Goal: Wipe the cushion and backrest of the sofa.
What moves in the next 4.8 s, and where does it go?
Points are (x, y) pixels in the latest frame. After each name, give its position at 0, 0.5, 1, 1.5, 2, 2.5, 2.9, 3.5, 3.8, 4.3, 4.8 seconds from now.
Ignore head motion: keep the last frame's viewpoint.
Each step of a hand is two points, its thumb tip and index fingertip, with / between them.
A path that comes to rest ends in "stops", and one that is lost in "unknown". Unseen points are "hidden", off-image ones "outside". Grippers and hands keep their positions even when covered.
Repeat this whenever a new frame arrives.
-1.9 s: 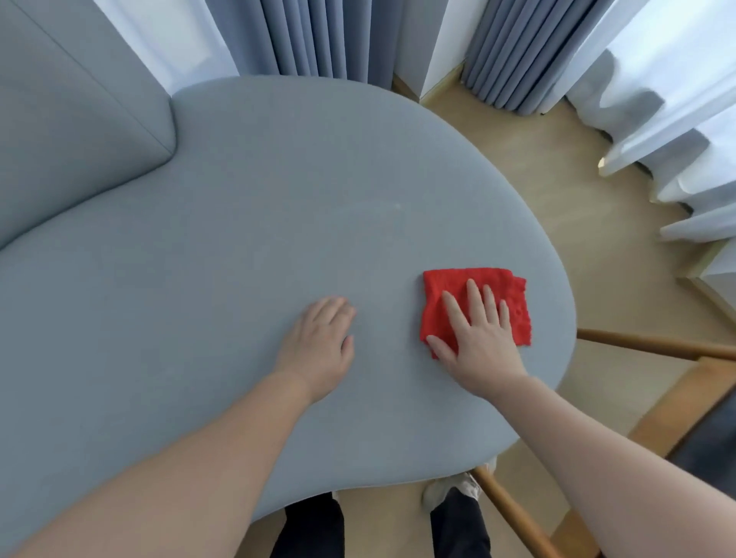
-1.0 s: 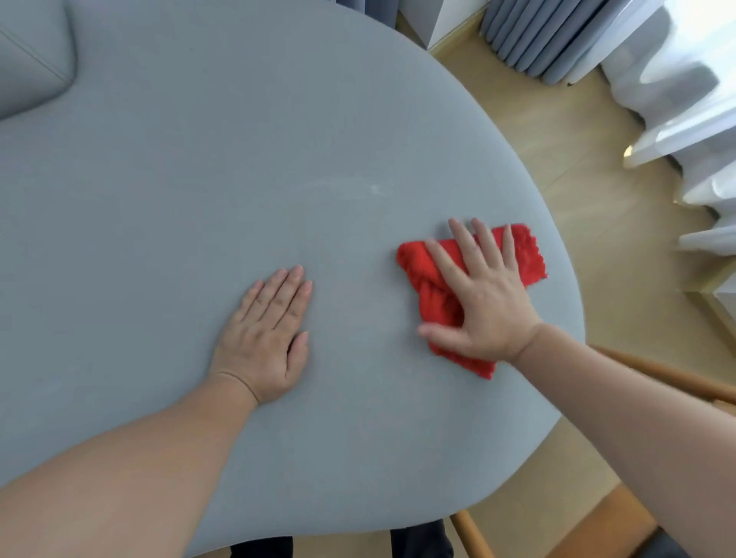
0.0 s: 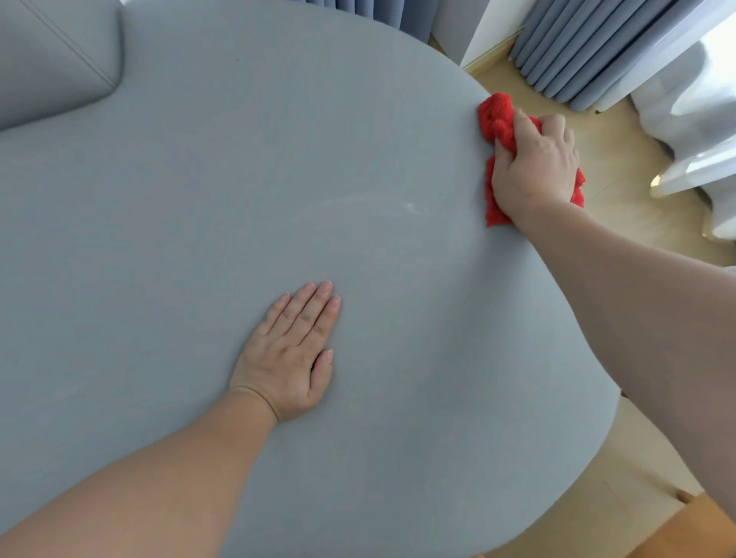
red cleaning cloth: (523, 163) (447, 320) (436, 278) (424, 139) (427, 68) (356, 220) (346, 284) (307, 167) (307, 51) (306, 51) (254, 205)
left hand: (327, 344)/(330, 293) (327, 345)/(331, 295) (275, 308)/(273, 266) (259, 292)/(260, 244) (256, 289)/(259, 242) (258, 290)/(260, 242) (216, 296)/(216, 252) (206, 297)/(200, 245) (203, 298)/(198, 244) (203, 296)/(199, 244) (190, 296)/(194, 252)
right hand: (502, 136)/(513, 107) (420, 348)/(404, 303) (412, 294)/(383, 266) (407, 139)/(385, 108) (399, 54)/(392, 42) (328, 245)/(310, 218) (324, 324)/(309, 293) (279, 171)/(258, 148) (273, 48)/(257, 16) (265, 37)/(262, 22) (234, 238)/(217, 209)

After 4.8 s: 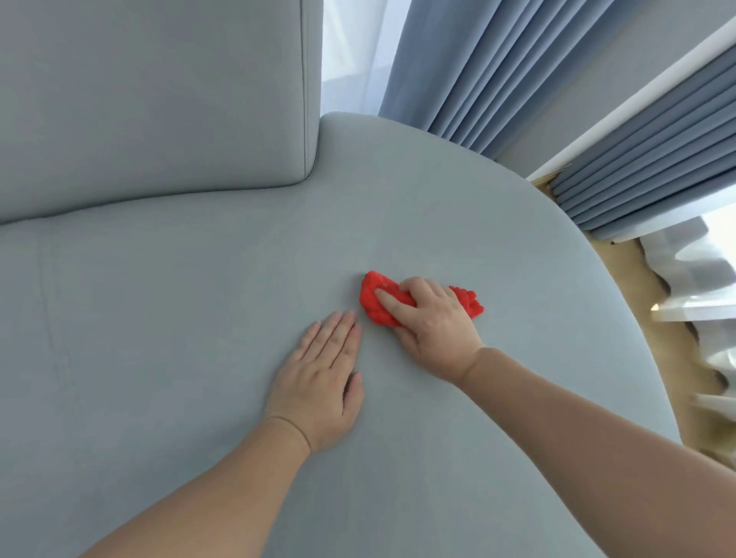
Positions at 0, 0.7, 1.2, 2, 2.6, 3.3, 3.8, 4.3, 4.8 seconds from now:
red cleaning cloth: (419, 301) (389, 136) (375, 130) (371, 304) (374, 513) (388, 459) (413, 303) (396, 399) outside
left hand: (356, 373)/(350, 329) (298, 332)/(294, 286) (295, 330)/(294, 284) (282, 373)/(274, 326) (265, 489)/(259, 430) (264, 480)/(259, 420) (262, 480)/(261, 421) (265, 481)/(260, 422) (277, 509)/(270, 447)
right hand: (394, 325)/(382, 297) (365, 121)/(355, 118) (340, 123)/(340, 126) (336, 317)/(326, 298) (347, 544)/(330, 509) (370, 452)/(347, 440) (417, 300)/(412, 281) (376, 395)/(371, 368) outside

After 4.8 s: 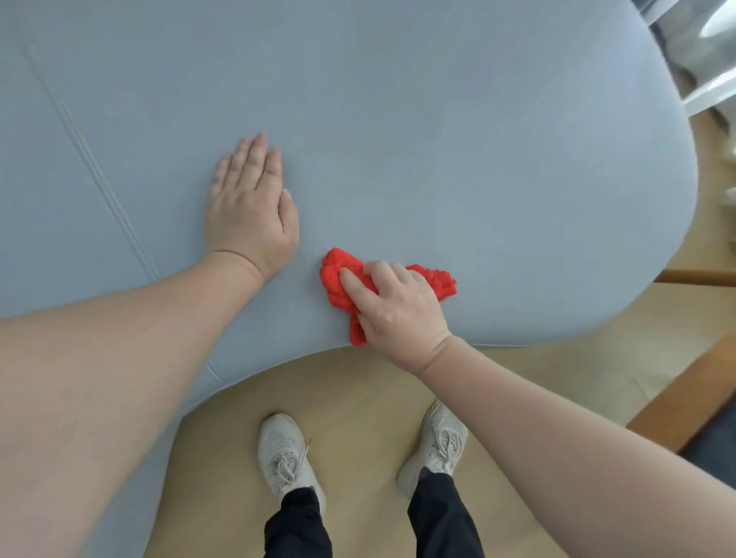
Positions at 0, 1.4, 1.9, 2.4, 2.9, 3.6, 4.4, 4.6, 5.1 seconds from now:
red cleaning cloth: (379, 289) (447, 232) (598, 210) (423, 167) (547, 131) (549, 167) (309, 263) (301, 250) (293, 172)
left hand: (279, 192)/(264, 148) (334, 245)/(322, 205) (335, 246)/(323, 206) (335, 246)/(323, 206) (335, 245)/(323, 206) (336, 246)/(327, 209) (132, 223)/(117, 179) (144, 200)/(123, 160) (149, 209)/(134, 171)
right hand: (365, 301)/(349, 273) (423, 244)/(413, 206) (571, 197)/(582, 169) (392, 172)/(386, 133) (526, 125)/(519, 91) (513, 158)/(515, 134) (291, 281)/(263, 279) (288, 267)/(261, 264) (272, 183)/(258, 183)

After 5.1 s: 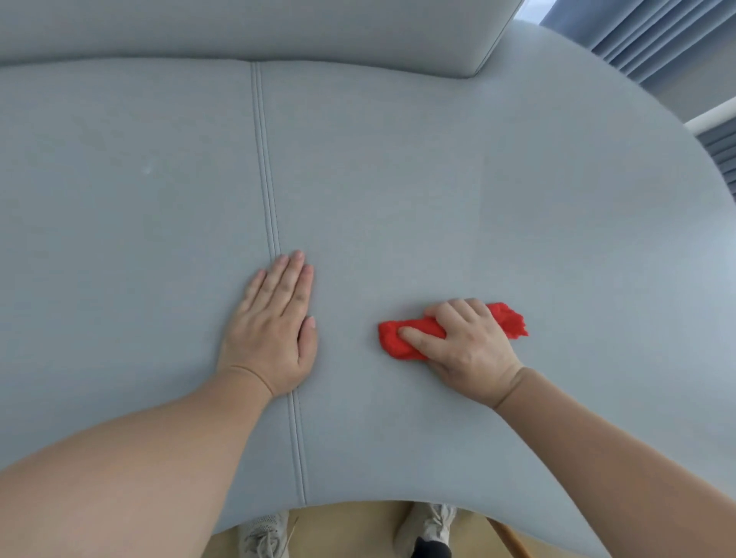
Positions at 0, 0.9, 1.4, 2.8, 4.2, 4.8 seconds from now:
red cleaning cloth: (450, 330) (477, 90) (439, 153) (366, 408) (356, 81) (292, 107)
left hand: (309, 316)/(301, 268) (305, 312)/(300, 265) (307, 313)/(302, 264) (249, 308)/(238, 257) (242, 303)/(239, 254) (243, 304)/(241, 256)
right hand: (427, 332)/(409, 321) (446, 73)/(442, 75) (404, 157)/(394, 147) (345, 417)/(324, 413) (311, 50)/(320, 49) (245, 111)/(254, 110)

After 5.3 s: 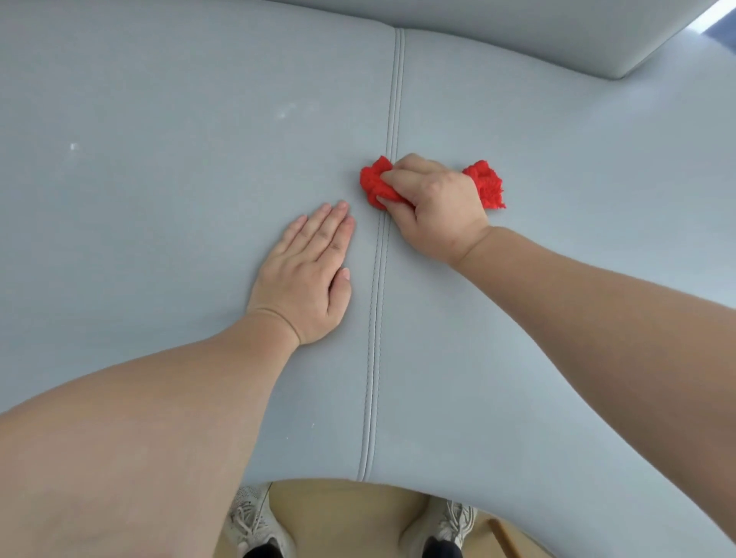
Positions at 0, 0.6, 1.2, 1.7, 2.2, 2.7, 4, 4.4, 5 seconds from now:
red cleaning cloth: (431, 185) (437, 347) (345, 440) (345, 353) (344, 219) (351, 134) (353, 21) outside (260, 61)
left hand: (342, 268)/(344, 218) (274, 314)/(269, 264) (197, 316)/(186, 263) (198, 307)/(189, 255) (196, 305)/(191, 255) (195, 304)/(190, 252) (199, 304)/(197, 253) stops
right hand: (382, 189)/(382, 182) (388, 359)/(386, 348) (312, 462)/(292, 446) (312, 351)/(293, 339) (309, 210)/(303, 197) (318, 123)/(312, 110) (313, 24)/outside outside (225, 73)/(227, 62)

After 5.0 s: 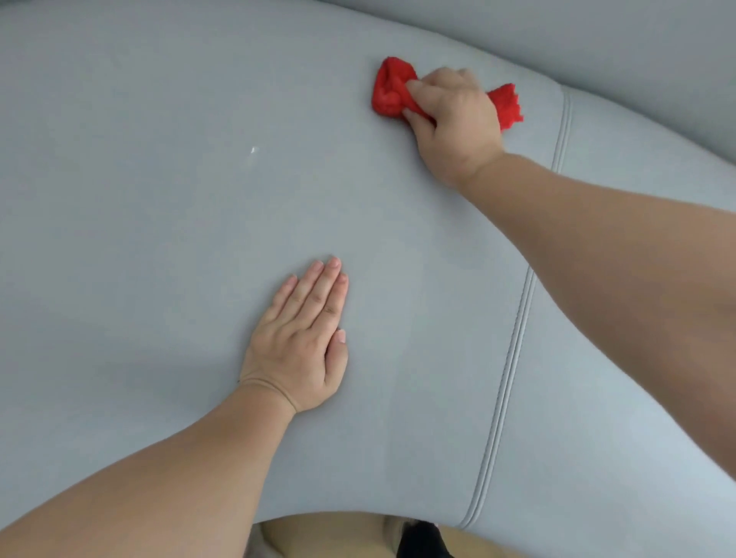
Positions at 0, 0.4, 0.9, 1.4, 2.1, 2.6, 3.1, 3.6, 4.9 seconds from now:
red cleaning cloth: (443, 98) (427, 180) (405, 291) (379, 417) (301, 469) (277, 355) (279, 224) (303, 73) (228, 20)
left hand: (336, 325)/(337, 272) (338, 334)/(336, 279) (229, 372)/(221, 313) (203, 411)/(199, 340) (156, 356)/(144, 291) (153, 360)/(136, 297) (155, 358)/(141, 298) (157, 353)/(144, 293) (156, 350)/(141, 289)
right hand: (409, 104)/(404, 91) (389, 188)/(387, 175) (376, 304)/(372, 293) (354, 438)/(342, 420) (288, 485)/(261, 480) (270, 356)/(248, 341) (279, 227)/(267, 207) (302, 70)/(304, 54) (183, 12)/(186, 20)

